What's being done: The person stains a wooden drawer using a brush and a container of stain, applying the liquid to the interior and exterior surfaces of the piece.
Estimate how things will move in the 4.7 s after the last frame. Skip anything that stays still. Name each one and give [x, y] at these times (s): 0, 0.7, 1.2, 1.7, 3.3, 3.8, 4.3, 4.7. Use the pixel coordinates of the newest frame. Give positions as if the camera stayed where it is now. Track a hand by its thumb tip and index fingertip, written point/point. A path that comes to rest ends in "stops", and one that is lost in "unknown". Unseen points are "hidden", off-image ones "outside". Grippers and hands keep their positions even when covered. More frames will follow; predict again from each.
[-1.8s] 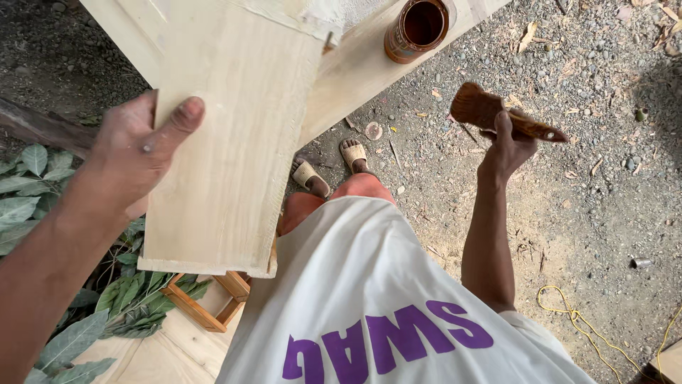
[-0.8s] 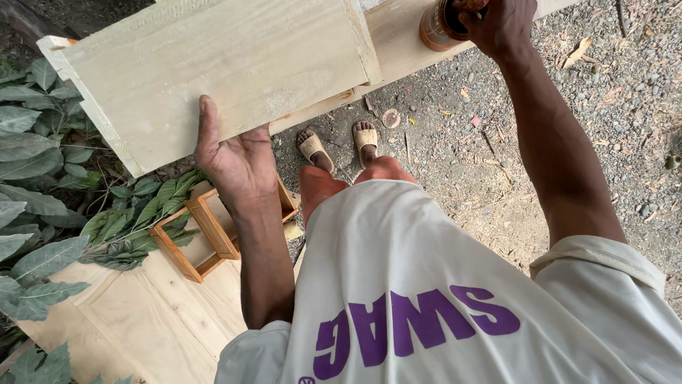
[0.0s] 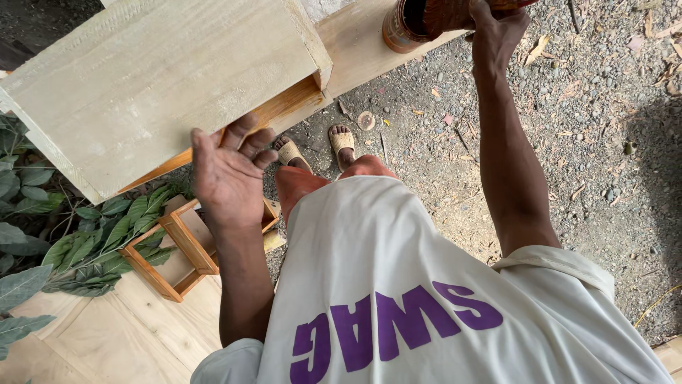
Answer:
wooden drawer, partly stained: [170, 91] [183, 98] [184, 86] [179, 84] hidden hidden hidden [124, 28]
paintbrush with red-tipped handle: [469, 11] [442, 32] [452, 44] [470, 23] [279, 123] [302, 82] [254, 130] [334, 81]
left hand: [195, 142]/[226, 115] [220, 131]/[159, 61] [207, 123]/[163, 56] [210, 117]/[160, 57] unknown
right hand: [476, 9]/[482, 13] [442, 29]/[443, 27] [448, 55]/[449, 50] [475, 22]/[478, 18] [250, 130]/[256, 129] [291, 83]/[295, 73] [246, 129]/[245, 118] [330, 81]/[335, 77]

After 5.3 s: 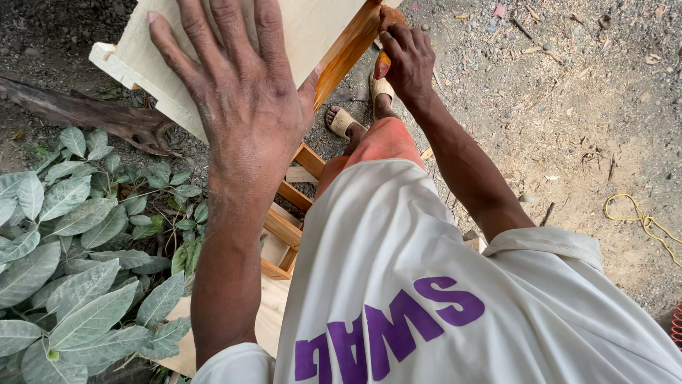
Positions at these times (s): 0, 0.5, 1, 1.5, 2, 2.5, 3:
wooden drawer, partly stained: [250, 53] [266, 40] [274, 36] [275, 36] [311, 26] [343, 10] [313, 21]
paintbrush with red-tipped handle: [388, 43] [380, 41] [384, 34] [375, 43] [380, 49] [321, 143] [330, 146]
left hand: [314, 73]/outside [317, 83]/outside [320, 86]/outside [322, 85]/outside [319, 102]/[282, 0] [326, 110]/[295, 50] [297, 120]/[275, 68]
right hand: [387, 45]/[383, 32] [372, 45]/[372, 36] [374, 41]/[375, 30] [367, 53]/[365, 44] [371, 63]/[369, 52] [323, 148]/[317, 141] [335, 157]/[327, 141]

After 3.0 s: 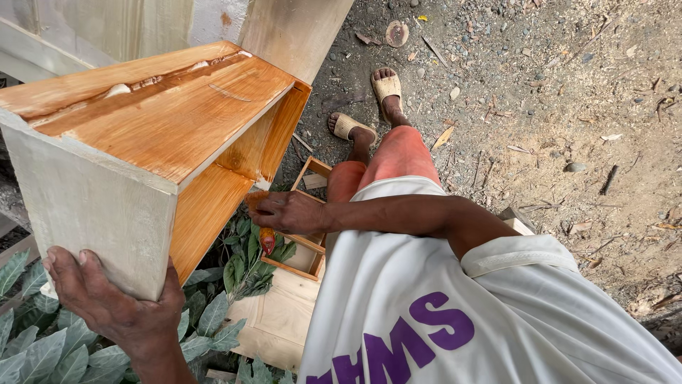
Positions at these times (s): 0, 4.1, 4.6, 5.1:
wooden drawer, partly stained: [155, 160] outside [41, 368] [53, 318]
paintbrush with red-tipped handle: [262, 220] [306, 171] [441, 163] [479, 141]
left hand: [163, 260]/[91, 256] [149, 248]/[59, 256] unknown
right hand: [271, 227]/[255, 218] [297, 176]/[300, 159] [432, 159]/[441, 146] [469, 141]/[479, 129]

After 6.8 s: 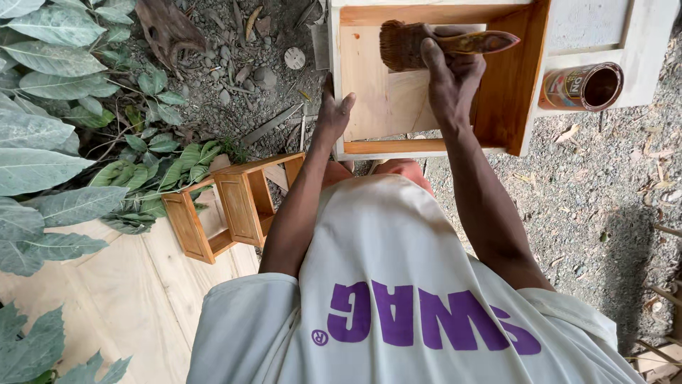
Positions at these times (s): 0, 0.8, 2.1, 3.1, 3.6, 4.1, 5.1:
wooden drawer, partly stained: [432, 77] [452, 47] [385, 90] stops
paintbrush with red-tipped handle: [442, 45] outside [427, 104] outside [360, 117] [337, 58] [326, 139]
left hand: [349, 95]/[333, 73] [377, 67]/[366, 32] [313, 184]/[303, 183] [306, 196]/[297, 198] [301, 188]/[293, 188] [294, 142]/[292, 131] [293, 142]/[282, 116]
right hand: [431, 46]/[436, 35] outside [415, 114]/[417, 101] outside [364, 122]/[357, 112] [340, 59]/[341, 55] [319, 141]/[323, 131]

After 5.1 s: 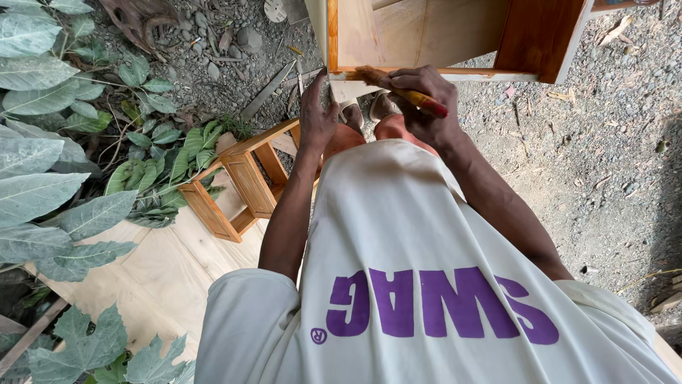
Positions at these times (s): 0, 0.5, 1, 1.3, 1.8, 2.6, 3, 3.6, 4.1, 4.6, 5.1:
paintbrush with red-tipped handle: [400, 91] [390, 80] [441, 70] [541, 94] [519, 100] [422, 95] [542, 98] [662, 115] outside [643, 118] outside
left hand: [339, 98]/[324, 70] [326, 119]/[313, 97] [309, 143]/[303, 133] [311, 141]/[303, 132] [309, 145]/[300, 136] [307, 145]/[299, 134] [309, 145]/[301, 135] [332, 151]/[322, 142] [356, 171]/[344, 164] [372, 183]/[360, 179] [383, 174]/[369, 169]
right hand: [389, 94]/[397, 82] [385, 90]/[386, 72] [429, 73]/[436, 63] [528, 92]/[542, 87] [505, 99]/[522, 90] [411, 101]/[420, 88] [530, 93]/[543, 90] [653, 110]/[657, 104] [676, 58]/[675, 52] [620, 124]/[625, 115] [680, 135]/outside

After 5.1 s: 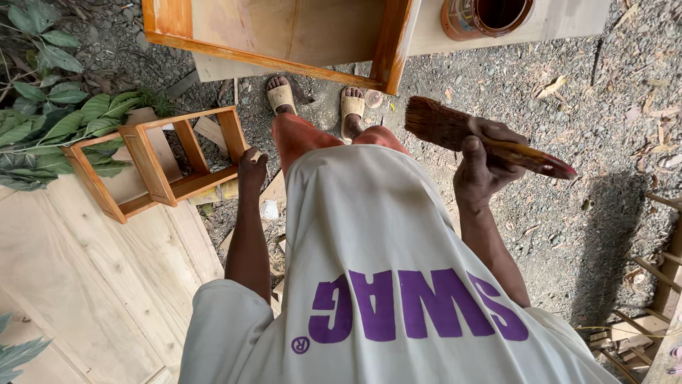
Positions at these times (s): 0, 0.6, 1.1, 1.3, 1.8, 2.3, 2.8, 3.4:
paintbrush with red-tipped handle: [482, 137] [471, 123] [436, 125] [465, 121] [481, 130] [458, 137] [513, 106] [478, 24]
left hand: [265, 156]/[255, 148] [274, 165]/[264, 159] [279, 165]/[269, 160] [281, 166]/[271, 160] [283, 167]/[273, 161] [287, 166]/[277, 160] [287, 169]/[277, 163] [275, 169]/[265, 162]
right hand: [471, 137]/[489, 128] [450, 122]/[464, 113] [423, 126]/[435, 115] [450, 123]/[465, 113] [468, 129]/[484, 122] [446, 137]/[463, 133] [501, 106]/[517, 93] [457, 30]/[463, 19]

